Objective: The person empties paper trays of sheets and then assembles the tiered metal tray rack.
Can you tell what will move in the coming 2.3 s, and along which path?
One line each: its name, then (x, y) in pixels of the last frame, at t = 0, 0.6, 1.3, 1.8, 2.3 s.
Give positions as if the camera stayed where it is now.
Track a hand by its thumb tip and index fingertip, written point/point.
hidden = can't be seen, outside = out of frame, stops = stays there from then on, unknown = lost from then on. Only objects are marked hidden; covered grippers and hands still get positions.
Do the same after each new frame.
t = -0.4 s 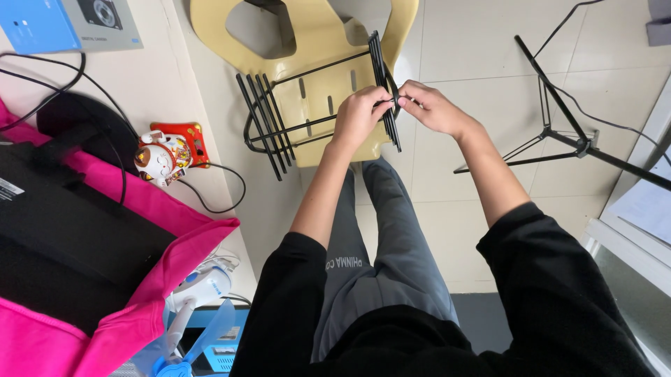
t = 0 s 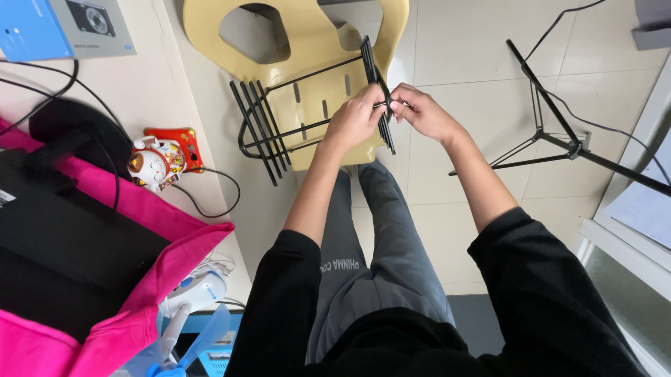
left hand: (386, 107)/(379, 94) (393, 113)/(384, 87) (395, 113)/(382, 86) (391, 115)/(383, 84) (245, 135)/(245, 131)
right hand: (390, 105)/(391, 110) (392, 105)/(390, 104) (393, 103)/(387, 107) (395, 99)/(393, 103) (304, 132)/(293, 123)

